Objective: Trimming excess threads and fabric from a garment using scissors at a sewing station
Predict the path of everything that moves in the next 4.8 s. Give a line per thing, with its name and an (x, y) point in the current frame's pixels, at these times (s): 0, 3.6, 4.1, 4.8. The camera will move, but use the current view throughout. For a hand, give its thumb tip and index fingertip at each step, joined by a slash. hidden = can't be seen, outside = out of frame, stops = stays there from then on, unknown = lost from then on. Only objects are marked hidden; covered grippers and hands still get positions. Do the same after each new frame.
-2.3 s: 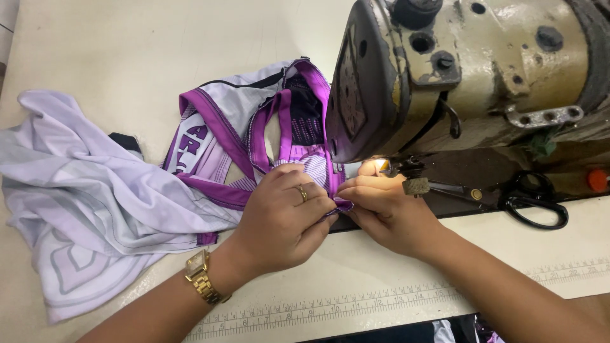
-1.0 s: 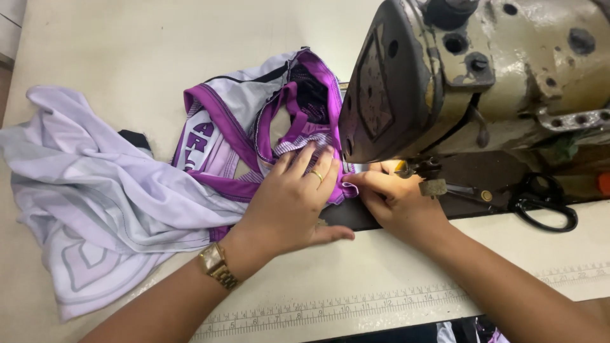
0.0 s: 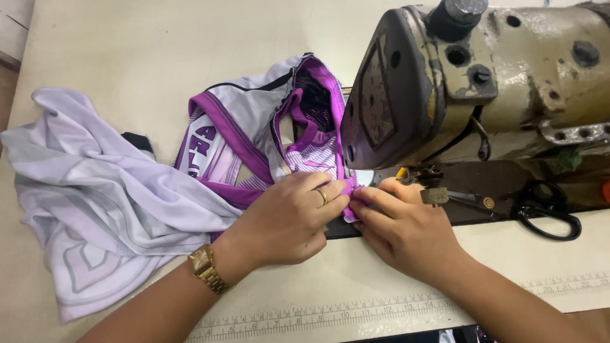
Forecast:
lavender jersey with purple and black trim: (198, 179) (187, 171) (144, 160) (118, 257)
left hand: (318, 224)/(343, 199) (336, 162)/(341, 115) (290, 109)/(273, 74) outside/(280, 285)

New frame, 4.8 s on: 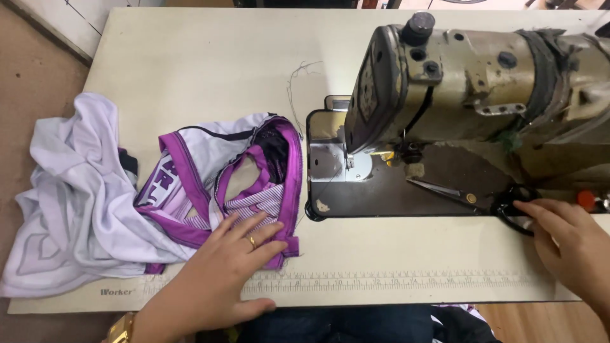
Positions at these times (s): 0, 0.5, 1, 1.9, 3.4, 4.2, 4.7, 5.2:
lavender jersey with purple and black trim: (162, 200) (162, 210) (186, 211) (190, 203) (200, 208) (171, 246) (183, 233) (192, 169)
large black scissors: (481, 203) (486, 204) (491, 256) (366, 287) (441, 304) (406, 319) (423, 336) (462, 334)
left hand: (275, 297)/(287, 242) (277, 233)/(285, 233) (287, 230)/(290, 220) (282, 218)/(287, 204) (294, 184)/(285, 165) (149, 265)/(124, 233) (223, 212)/(198, 246) (125, 74)/(122, 72)
right hand: (537, 224)/(520, 199) (531, 219)/(540, 178) (513, 302)/(503, 271) (375, 342)/(382, 320) outside/(444, 342) outside outside outside

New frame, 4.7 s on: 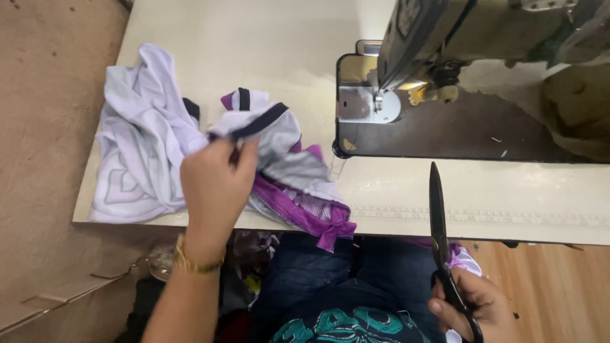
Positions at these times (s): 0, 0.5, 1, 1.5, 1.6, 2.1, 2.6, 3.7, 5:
lavender jersey with purple and black trim: (224, 148) (243, 58) (283, 115) (284, 117) (284, 116) (283, 115) (283, 116) (280, 134) (280, 134)
large black scissors: (442, 267) (479, 266) (406, 253) (371, 261) (366, 268) (372, 275) (388, 260) (341, 290) (445, 224)
left hand: (258, 140)/(234, 171) outside (281, 157)/(273, 143) (300, 174)/(303, 165) (310, 177)/(310, 160) (310, 182)/(299, 147) (267, 148)/(257, 139) (220, 231)/(195, 204) (78, 272)/(67, 267)
right hand: (428, 301)/(441, 305) (453, 309)/(468, 314) (398, 297)/(410, 296) (375, 309)/(391, 307) (375, 309)/(388, 310) (385, 312)/(395, 313) (394, 299)/(405, 305) (358, 318)/(385, 313) (460, 271)/(446, 269)

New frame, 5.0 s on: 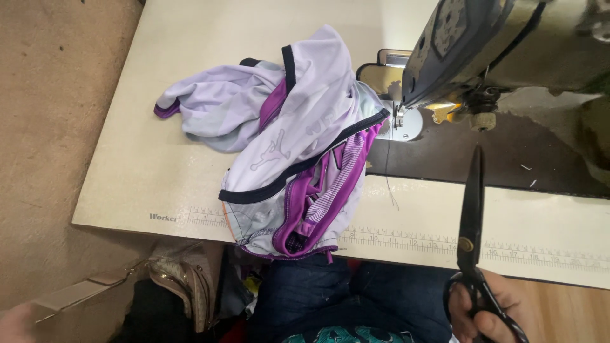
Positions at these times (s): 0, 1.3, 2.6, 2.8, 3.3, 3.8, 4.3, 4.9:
lavender jersey with purple and black trim: (294, 148) (287, 122) (296, 126) (296, 127) (297, 129) stops
large black scissors: (468, 259) (429, 271) (385, 296) (385, 297) (383, 285) stops
left hand: (71, 281)/(60, 276) (295, 188)/(277, 195) (319, 214)/(319, 185) (333, 230)/(326, 205) (342, 247)/(330, 198) (342, 250)/(327, 197) (341, 258)/(329, 211) (326, 246)/(295, 174)
right hand: (484, 316)/(465, 308) (432, 325)/(434, 323) (394, 335)/(415, 337) (394, 332)/(416, 336) (390, 326)/(417, 325) (396, 333)/(424, 323) (396, 329)/(421, 320) (388, 331)/(421, 325)

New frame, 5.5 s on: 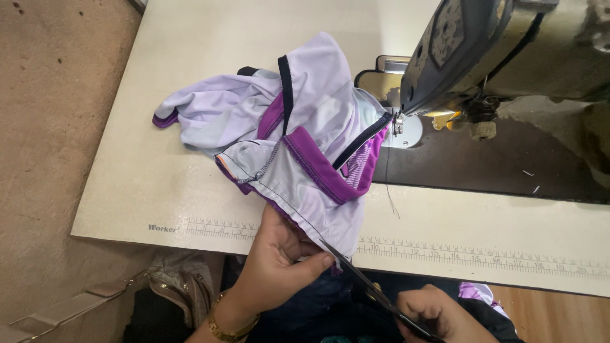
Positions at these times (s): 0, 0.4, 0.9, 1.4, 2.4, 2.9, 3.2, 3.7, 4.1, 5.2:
lavender jersey with purple and black trim: (297, 141) (298, 141) (298, 143) (299, 145) (301, 148) (303, 150) (302, 151) (304, 152) (300, 150) (304, 169)
large black scissors: (381, 296) (378, 294) (376, 296) (376, 298) (373, 299) (374, 302) (372, 303) (372, 303) (377, 305) (397, 339)
left hand: (331, 258)/(299, 185) (334, 262)/(304, 190) (328, 269)/(304, 198) (315, 259)/(299, 208) (316, 274)/(308, 228) (312, 264)/(297, 213) (319, 273)/(303, 212) (330, 284)/(325, 229) (257, 232)/(281, 195) (339, 299)/(328, 259)
right hand: (391, 336)/(423, 331) (392, 337)/(419, 334) (392, 340)/(419, 330) (390, 340)/(419, 333) outside/(415, 337) outside/(417, 337) outside/(411, 340) outside/(413, 341) outside outside

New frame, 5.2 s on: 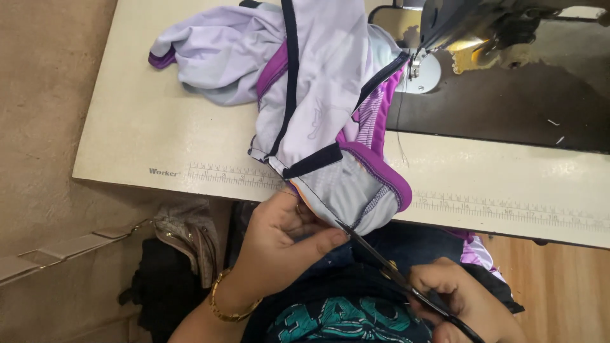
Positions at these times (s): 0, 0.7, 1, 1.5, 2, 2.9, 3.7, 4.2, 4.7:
large black scissors: (400, 280) (410, 276) (411, 275) (406, 269) (406, 273) (394, 262) stops
left hand: (343, 236)/(334, 198) (361, 242)/(332, 164) (364, 240)/(335, 165) (364, 246)/(338, 165) (339, 225)/(322, 178) (360, 244)/(328, 216) (346, 223)/(310, 137) (350, 234)/(323, 149) (350, 233)/(324, 152)
right hand: (441, 333)/(423, 315) (442, 322)/(432, 311) (438, 320)/(436, 314) (437, 319)/(432, 311) (429, 317)/(437, 319) (402, 310)/(425, 309) (419, 298)/(442, 294) (402, 303)/(426, 305) (406, 299)/(427, 303)

